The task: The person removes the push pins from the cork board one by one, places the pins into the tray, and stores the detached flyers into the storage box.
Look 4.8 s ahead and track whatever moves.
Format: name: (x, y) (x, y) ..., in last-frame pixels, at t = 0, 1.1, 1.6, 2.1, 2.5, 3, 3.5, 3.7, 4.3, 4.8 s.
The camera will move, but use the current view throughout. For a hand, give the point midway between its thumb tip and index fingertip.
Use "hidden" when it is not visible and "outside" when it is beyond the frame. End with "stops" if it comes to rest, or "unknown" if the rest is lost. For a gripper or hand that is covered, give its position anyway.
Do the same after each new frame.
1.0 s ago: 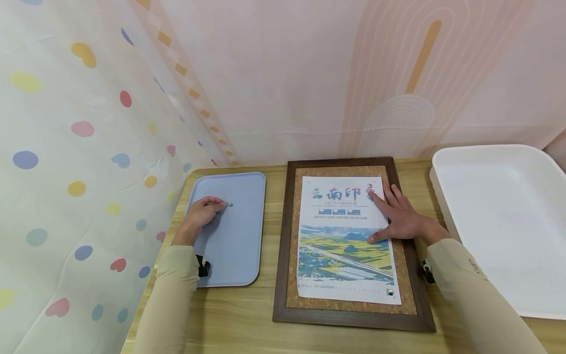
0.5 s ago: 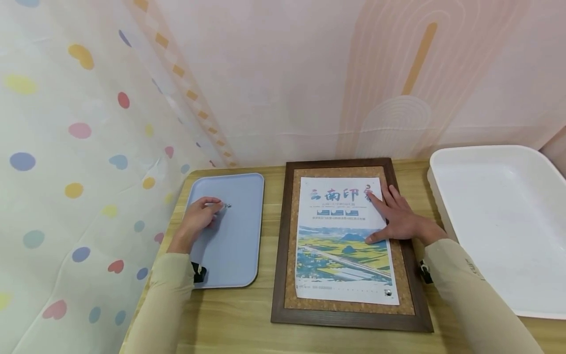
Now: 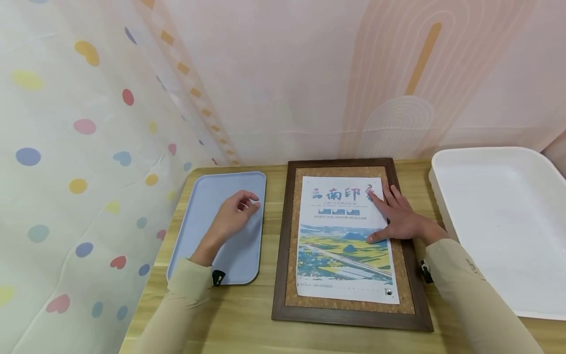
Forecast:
left hand: (246, 203) (333, 255) (353, 267) (368, 277) (374, 286) (375, 292) stops

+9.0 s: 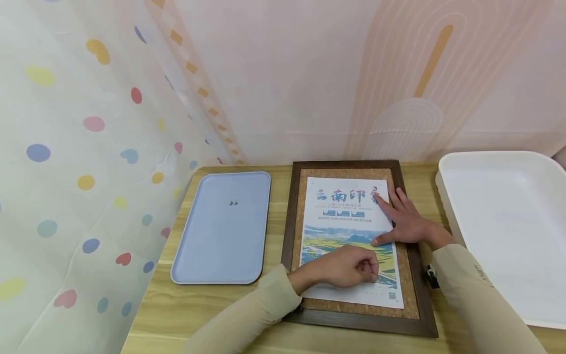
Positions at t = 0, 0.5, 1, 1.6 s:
small metal push pin: (376, 278) (370, 270) (359, 265) hidden
left hand: (361, 276) (354, 269) (345, 264) unknown

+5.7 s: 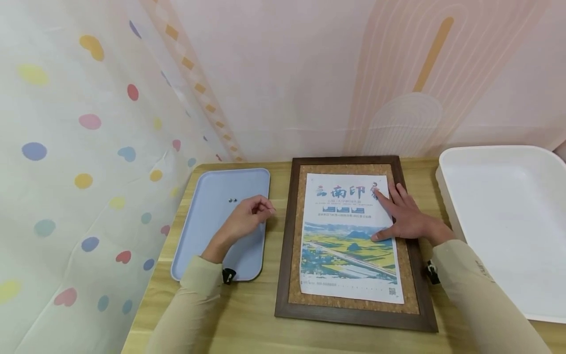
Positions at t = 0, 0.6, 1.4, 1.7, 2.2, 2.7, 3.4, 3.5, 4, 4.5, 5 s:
small metal push pin: (274, 211) (263, 208) (244, 206) (235, 207) (228, 206) stops
left hand: (261, 212) (250, 208) (232, 206) (223, 206) (215, 206) stops

